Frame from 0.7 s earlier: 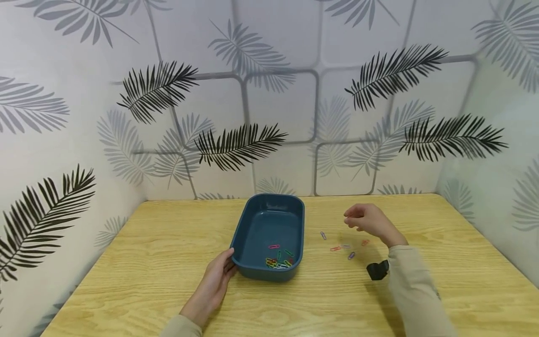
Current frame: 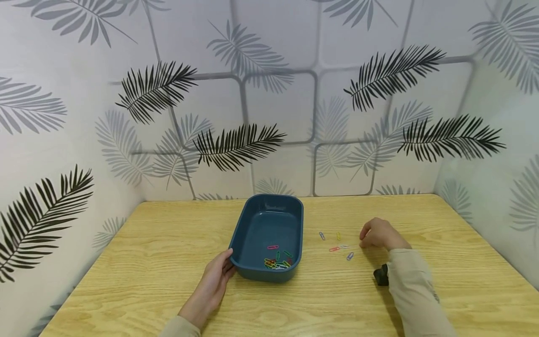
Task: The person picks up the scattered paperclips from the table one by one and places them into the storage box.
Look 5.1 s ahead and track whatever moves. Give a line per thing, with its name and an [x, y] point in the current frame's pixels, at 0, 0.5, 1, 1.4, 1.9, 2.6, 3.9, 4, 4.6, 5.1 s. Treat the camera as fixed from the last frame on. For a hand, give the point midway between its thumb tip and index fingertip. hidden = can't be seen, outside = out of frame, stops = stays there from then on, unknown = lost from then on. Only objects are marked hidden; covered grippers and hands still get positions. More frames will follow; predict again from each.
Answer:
red paperclip: [362, 244] [358, 243] [353, 241] [349, 239] [334, 241] [314, 240] [289, 247] [289, 248] hidden hidden
right hand: [356, 237] [357, 241] [356, 238] [345, 233] [330, 236] [311, 232] [285, 234] [285, 234] [292, 232] [334, 230]

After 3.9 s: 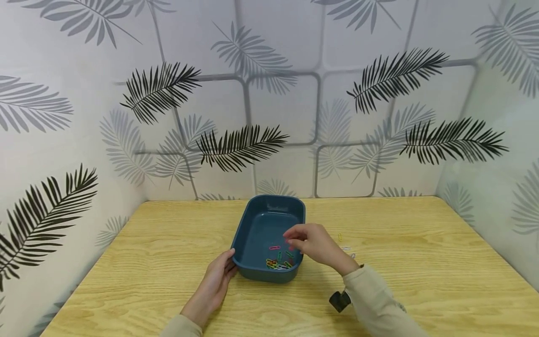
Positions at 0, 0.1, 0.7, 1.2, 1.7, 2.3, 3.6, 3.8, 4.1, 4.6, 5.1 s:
blue paperclip: [353, 256] [353, 256] [353, 256] [353, 256] [353, 256] [351, 257] [344, 251] [341, 250] [340, 250] [337, 250] [324, 235]
right hand: [287, 235] [287, 235] [294, 233] [336, 231] [344, 247] [346, 251] [339, 245] [337, 244] [335, 245] [333, 246] [322, 231]

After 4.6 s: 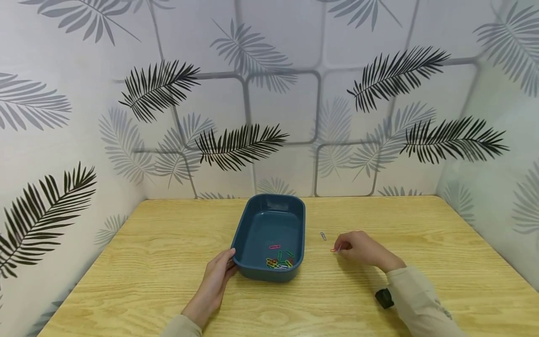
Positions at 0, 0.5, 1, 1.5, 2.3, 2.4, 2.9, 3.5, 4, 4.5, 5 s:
blue paperclip: [337, 250] [324, 234] [298, 235] [288, 234] hidden hidden hidden hidden hidden hidden hidden
right hand: [332, 245] [321, 231] [297, 228] [288, 229] [288, 229] [289, 229] [304, 229] [334, 232] [338, 240] [341, 245] [341, 246]

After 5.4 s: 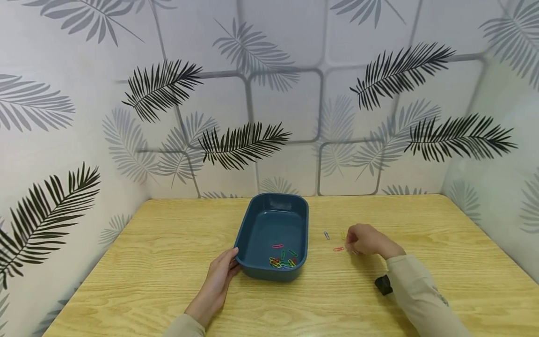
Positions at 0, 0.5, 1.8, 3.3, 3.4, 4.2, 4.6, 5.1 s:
white paperclip: [348, 245] [325, 232] [302, 244] [293, 261] stops
yellow paperclip: [344, 236] hidden hidden [341, 236] [341, 236] [342, 237] [337, 241] [327, 233]
right hand: [344, 239] [321, 227] [303, 228] [337, 228] [336, 230] [336, 232] [334, 232] [323, 229]

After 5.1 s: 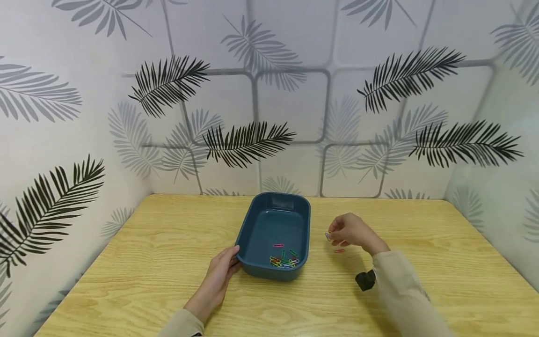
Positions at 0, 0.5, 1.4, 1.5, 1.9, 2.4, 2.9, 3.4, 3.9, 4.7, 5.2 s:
yellow paperclip: [328, 235] [329, 233] [306, 241] [301, 242] [297, 242] [296, 243] hidden hidden hidden hidden hidden
right hand: [325, 230] [325, 227] [305, 230] [302, 231] [298, 232] [297, 233] [297, 234] [308, 217] [320, 212] [325, 229] [326, 228]

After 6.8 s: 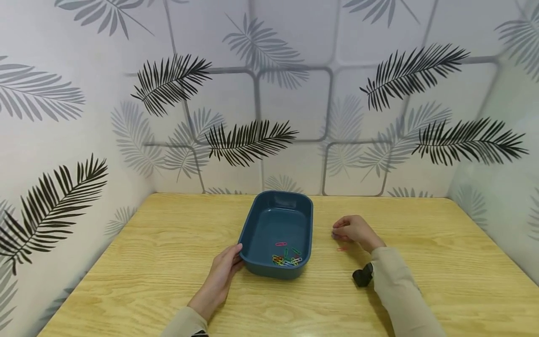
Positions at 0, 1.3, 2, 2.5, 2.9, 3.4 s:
blue paperclip: [333, 234] [296, 232] [294, 235] hidden hidden hidden
right hand: [329, 225] [297, 225] [293, 226] [294, 226] [306, 220] [329, 217]

